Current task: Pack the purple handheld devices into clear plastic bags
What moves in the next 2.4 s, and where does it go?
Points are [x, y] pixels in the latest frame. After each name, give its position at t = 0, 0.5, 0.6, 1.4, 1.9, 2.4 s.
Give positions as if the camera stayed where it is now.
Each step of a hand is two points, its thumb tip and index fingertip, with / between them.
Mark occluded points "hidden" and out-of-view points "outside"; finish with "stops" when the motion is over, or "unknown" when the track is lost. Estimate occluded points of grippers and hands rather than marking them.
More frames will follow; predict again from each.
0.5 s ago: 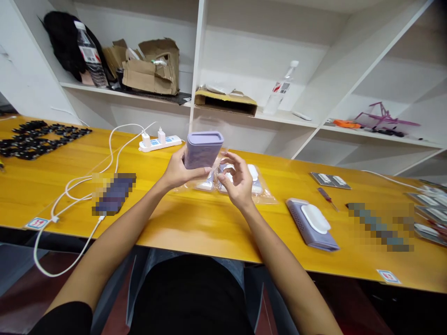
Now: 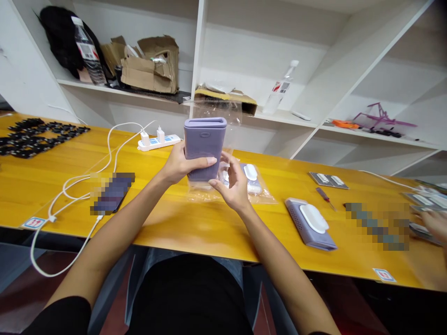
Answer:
purple handheld device: [204, 149] [210, 150] [210, 151] [202, 173] [202, 177] [214, 185]
clear plastic bag: [212, 149] [215, 148] [216, 146] [214, 149] [216, 153] [219, 166]
left hand: [216, 163]/[212, 149] [222, 155]/[216, 144] [224, 153]/[216, 142] [224, 134]/[214, 141] [220, 133]/[218, 145] [207, 149]/[205, 143]
right hand: [208, 181]/[218, 154] [203, 176]/[208, 158] [204, 173]/[208, 156] [202, 167]/[207, 152] [223, 149]/[221, 157] [228, 153]/[228, 160]

